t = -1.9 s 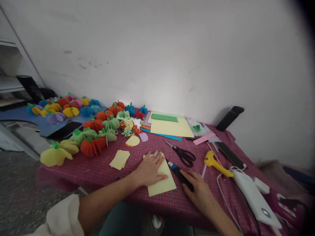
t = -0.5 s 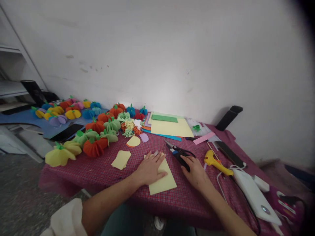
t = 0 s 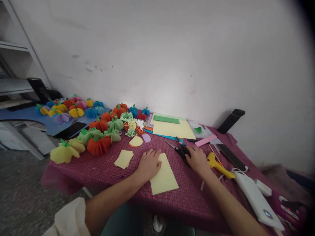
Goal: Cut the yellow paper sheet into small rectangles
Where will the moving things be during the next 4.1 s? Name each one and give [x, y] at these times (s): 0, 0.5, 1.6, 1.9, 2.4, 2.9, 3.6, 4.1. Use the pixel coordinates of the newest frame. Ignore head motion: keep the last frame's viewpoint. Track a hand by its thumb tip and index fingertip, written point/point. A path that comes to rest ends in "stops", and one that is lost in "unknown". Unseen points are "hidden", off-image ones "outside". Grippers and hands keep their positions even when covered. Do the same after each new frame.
black and blue utility knife: [185, 148] [192, 150] stops
yellow paper sheet: [163, 175] [163, 173] [171, 160] [167, 152] [161, 127] [170, 145] [174, 146] [173, 149]
yellow paper sheet: hidden hidden [181, 166] [179, 156] [174, 147] [159, 158] stops
left hand: [160, 162]/[161, 151] [158, 161]/[161, 149] [162, 142]/[163, 144] [157, 137]/[157, 139] [147, 126]/[145, 125] [160, 136]/[160, 135] [167, 145]/[166, 149] [168, 145]/[169, 145]
right hand: [186, 154]/[185, 147] [166, 160]/[166, 154] [173, 150]/[174, 155] [178, 145]/[175, 151] [180, 145]/[178, 141] [183, 147]/[178, 148] [179, 146]/[175, 148] [180, 148]/[175, 147]

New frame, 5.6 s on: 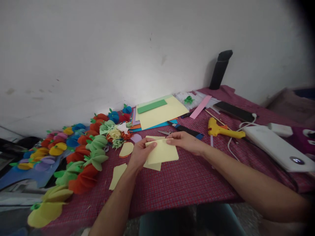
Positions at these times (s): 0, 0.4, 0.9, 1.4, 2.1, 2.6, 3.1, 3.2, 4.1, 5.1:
yellow paper sheet: [162, 151] [162, 151] [162, 151] [161, 150] [161, 148] [160, 143] [161, 140] [162, 138] [164, 171] [165, 144]
left hand: [157, 144]/[155, 143] [156, 143]/[155, 141] [156, 143]/[155, 140] [156, 143]/[155, 142] [156, 143]/[154, 137] [159, 145]/[162, 145] [144, 137]/[149, 137] [145, 137]/[145, 136] [164, 160]/[166, 161] [160, 149]/[161, 156]
right hand: [168, 140]/[165, 142] [168, 145]/[166, 142] [168, 147]/[166, 142] [169, 136]/[168, 144] [169, 142]/[166, 140] [169, 138]/[167, 136] [170, 135]/[167, 133] [171, 134]/[168, 131] [170, 160]/[160, 147] [173, 137]/[168, 127]

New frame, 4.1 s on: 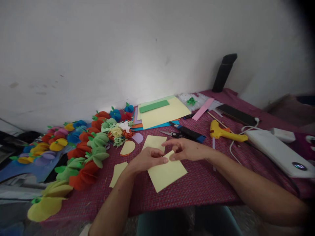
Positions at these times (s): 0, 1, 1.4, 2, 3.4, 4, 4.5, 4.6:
yellow paper sheet: [166, 171] [168, 144] [167, 144] [161, 141] [161, 148] [162, 160] [160, 136] [159, 136]
left hand: [167, 159]/[168, 161] [163, 149]/[164, 156] [163, 149]/[165, 154] [162, 146]/[163, 149] [149, 137]/[158, 142] [161, 150]/[162, 158] [162, 144]/[165, 146] [162, 144]/[164, 146]
right hand: [172, 160]/[162, 147] [176, 138]/[171, 127] [176, 138]/[171, 128] [173, 143]/[175, 147] [174, 148]/[177, 152] [174, 156]/[177, 160] [172, 140]/[173, 145] [172, 140]/[173, 145]

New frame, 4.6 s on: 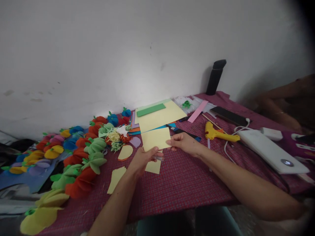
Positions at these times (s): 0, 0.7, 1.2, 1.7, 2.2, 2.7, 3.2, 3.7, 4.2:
yellow paper sheet: [156, 140] [156, 145] [163, 150] [162, 150] [164, 170] [171, 155] [162, 146] [159, 144] [158, 161]
left hand: [159, 147]/[161, 149] [157, 147]/[157, 145] [163, 151]/[163, 149] [162, 150]/[162, 147] [164, 154]/[165, 162] [152, 151]/[154, 160] [158, 148]/[160, 157] [155, 147]/[158, 149] [157, 151]/[156, 155]
right hand: [168, 143]/[169, 147] [166, 147]/[168, 150] [168, 141]/[167, 144] [168, 139]/[168, 143] [164, 155]/[167, 157] [173, 140]/[174, 142] [169, 141]/[167, 144] [167, 148]/[167, 151] [166, 160]/[166, 163]

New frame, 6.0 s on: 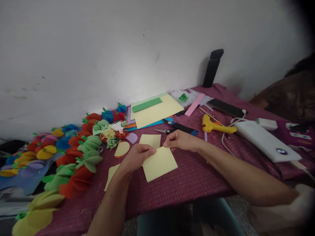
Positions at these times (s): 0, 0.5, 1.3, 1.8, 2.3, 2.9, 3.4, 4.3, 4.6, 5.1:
yellow paper sheet: [159, 163] [160, 166] [164, 158] [161, 162] [161, 161] [160, 160] [165, 153] [160, 160] [173, 166] [187, 196]
left hand: [156, 151]/[155, 158] [159, 153]/[157, 161] [152, 150]/[152, 155] [157, 150]/[156, 156] [158, 151]/[158, 156] [158, 149]/[159, 154] [148, 144]/[148, 149] [161, 151]/[159, 157] [158, 157]/[157, 162] [185, 179]/[179, 183]
right hand: [164, 145]/[167, 148] [160, 154]/[163, 156] [164, 146]/[166, 149] [164, 147]/[167, 149] [160, 150]/[163, 153] [162, 149]/[163, 151] [167, 143]/[168, 145] [163, 149]/[164, 151] [175, 152]/[175, 153] [192, 172]/[192, 171]

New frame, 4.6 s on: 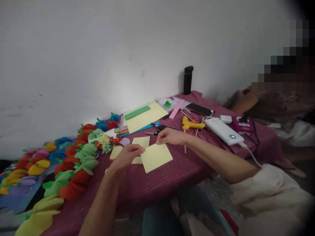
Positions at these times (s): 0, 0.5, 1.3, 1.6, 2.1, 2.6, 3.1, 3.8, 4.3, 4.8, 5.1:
yellow paper sheet: [156, 157] [165, 174] [187, 164] [168, 166] [150, 166] [154, 148] [154, 156] [151, 137] [146, 143] [150, 160] [152, 164]
left hand: [145, 151]/[145, 156] [162, 161]/[160, 167] [180, 156]/[175, 164] [167, 153]/[164, 156] [151, 153]/[147, 161] [141, 140]/[144, 139] [151, 147]/[150, 151] [145, 141]/[147, 147] [138, 137]/[141, 139] [151, 149]/[151, 154] [153, 151]/[153, 156]
right hand: [157, 145]/[158, 147] [167, 156]/[169, 157] [193, 150]/[192, 151] [173, 151]/[173, 152] [157, 148]/[157, 149] [156, 139]/[158, 141] [155, 143]/[154, 144] [156, 129]/[157, 133] [156, 146]/[157, 148] [155, 150]/[156, 152] [155, 150]/[157, 152]

